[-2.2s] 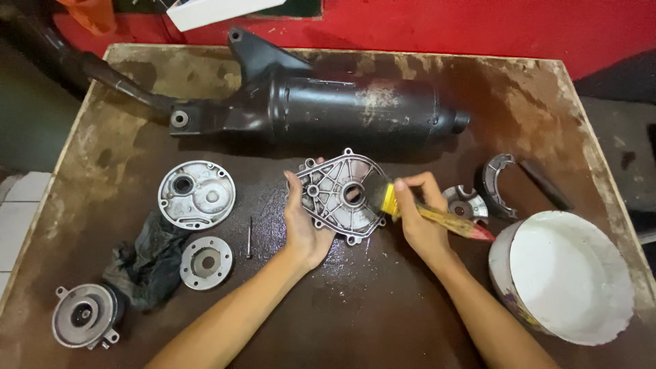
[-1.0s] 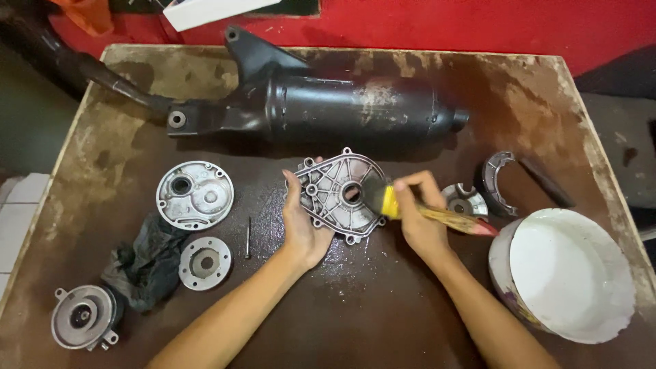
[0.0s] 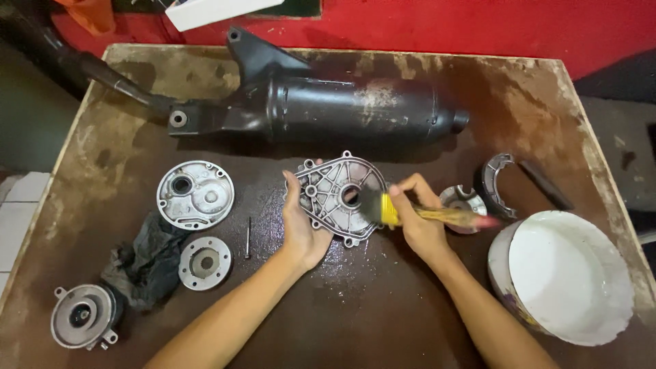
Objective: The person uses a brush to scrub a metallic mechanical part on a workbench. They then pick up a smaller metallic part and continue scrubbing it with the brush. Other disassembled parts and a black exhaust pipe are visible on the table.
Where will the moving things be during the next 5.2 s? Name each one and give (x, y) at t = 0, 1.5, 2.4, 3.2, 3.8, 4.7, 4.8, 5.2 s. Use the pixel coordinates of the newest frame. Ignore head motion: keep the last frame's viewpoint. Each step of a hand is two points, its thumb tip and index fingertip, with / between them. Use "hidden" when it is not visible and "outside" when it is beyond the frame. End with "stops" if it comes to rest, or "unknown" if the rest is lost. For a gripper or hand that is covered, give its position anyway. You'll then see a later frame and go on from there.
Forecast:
paintbrush with yellow band and red tip: (427, 213) (429, 212) (428, 212) (439, 210) (440, 207) outside (641, 260) (654, 246)
left hand: (283, 169)/(327, 157) (283, 171)/(327, 160) (281, 170)/(324, 158) (285, 171)/(326, 160) (285, 171)/(328, 158) (297, 169)/(335, 159) (295, 168)/(335, 161) (287, 170)/(333, 161)
right hand: (398, 190)/(401, 198) (396, 187)/(401, 197) (401, 186)/(403, 196) (404, 180)/(405, 190) (406, 178)/(406, 187) (591, 231)/(603, 242) (588, 237)/(594, 246) (582, 194)/(588, 208)

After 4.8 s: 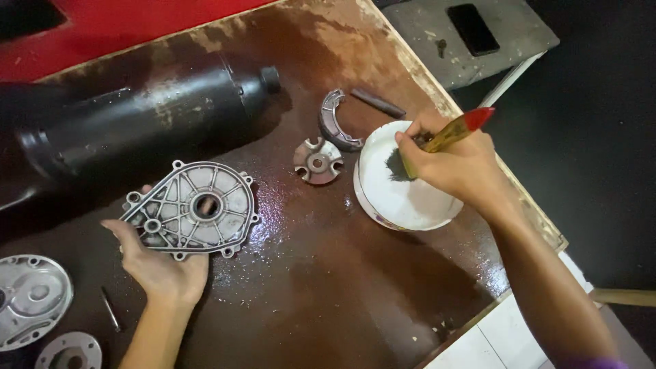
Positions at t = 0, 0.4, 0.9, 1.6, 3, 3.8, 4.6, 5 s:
paintbrush with yellow band and red tip: (439, 142) (431, 131) (269, 211) (291, 183) (286, 202) (289, 189) stops
left hand: (102, 217)/(152, 184) (95, 224)/(154, 184) (96, 225)/(149, 184) (92, 226)/(147, 185) stops
right hand: (400, 142)/(408, 146) (369, 111)/(382, 120) (230, 190)/(242, 194) (244, 177)/(254, 183) (239, 201)/(246, 199) (240, 189)/(251, 188) (240, 193)/(251, 195) (244, 183)/(252, 183)

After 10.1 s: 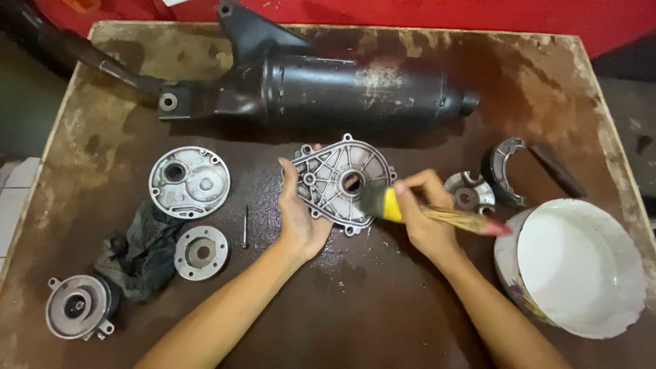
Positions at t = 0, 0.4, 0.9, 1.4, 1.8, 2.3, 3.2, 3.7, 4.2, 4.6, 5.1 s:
paintbrush with yellow band and red tip: (434, 212) (431, 211) (423, 218) (423, 223) (444, 206) (413, 220) (393, 188) (386, 193) (406, 176) (404, 204) (427, 202)
left hand: (279, 158)/(322, 145) (279, 159)/(323, 145) (280, 158)/(326, 146) (279, 159)/(325, 146) (280, 158)/(323, 145) (281, 157)/(324, 144) (281, 159)/(303, 160) (282, 163)/(327, 153) (286, 156)/(333, 146) (280, 160)/(299, 162) (282, 159)/(326, 147)
right hand: (392, 191)/(398, 194) (398, 187)/(400, 189) (383, 197)/(386, 195) (391, 196)/(395, 197) (404, 180)/(408, 185) (370, 195)/(373, 194) (348, 175)/(359, 170) (352, 166)/(366, 168) (366, 157)/(374, 159) (372, 179)/(385, 181) (398, 176)/(402, 185)

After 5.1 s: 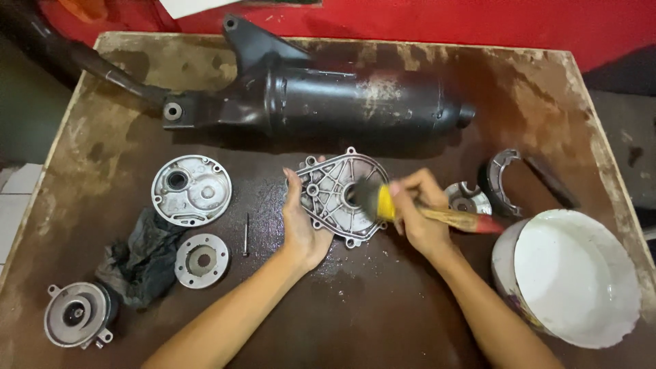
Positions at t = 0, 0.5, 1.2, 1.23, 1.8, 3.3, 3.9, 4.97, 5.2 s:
paintbrush with yellow band and red tip: (426, 211) (434, 209) (429, 214) (432, 212) (422, 217) (429, 216) (439, 206) (411, 219) (391, 224)
right hand: (397, 185)/(402, 193) (404, 182)/(407, 191) (394, 193)/(401, 204) (396, 189)/(401, 200) (388, 196)/(394, 205) (389, 198)/(396, 209) (402, 180)/(408, 192) (376, 193)/(381, 199) (360, 197)/(362, 194)

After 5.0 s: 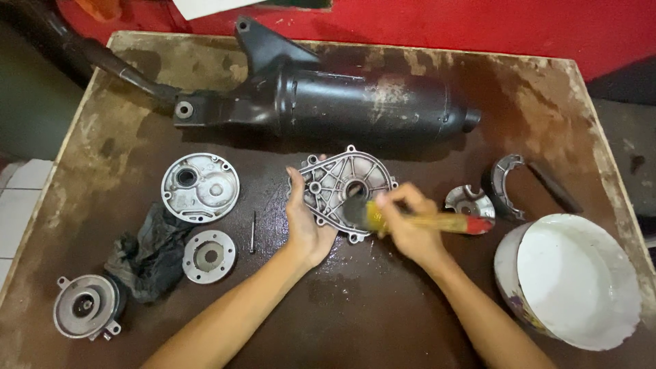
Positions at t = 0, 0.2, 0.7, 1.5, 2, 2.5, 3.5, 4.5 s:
ribbed silver gearbox cover: (345, 193) (350, 195) (358, 195) stops
paintbrush with yellow band and red tip: (414, 220) (394, 225) (406, 210) (424, 204) (409, 215) (424, 208) (420, 214) (412, 230)
left hand: (286, 167)/(327, 155) (290, 168)/(332, 157) (302, 168)/(348, 160) (305, 170)/(348, 161) (303, 174)/(334, 170) (310, 174)/(350, 162) (310, 175)/(353, 164) (304, 173)/(338, 163)
right hand: (380, 194)/(385, 200) (365, 198)/(366, 195) (370, 183)/(377, 177) (370, 179)/(375, 175) (367, 190)/(370, 186) (382, 182)/(386, 173) (382, 185)/(389, 180) (375, 199)/(376, 192)

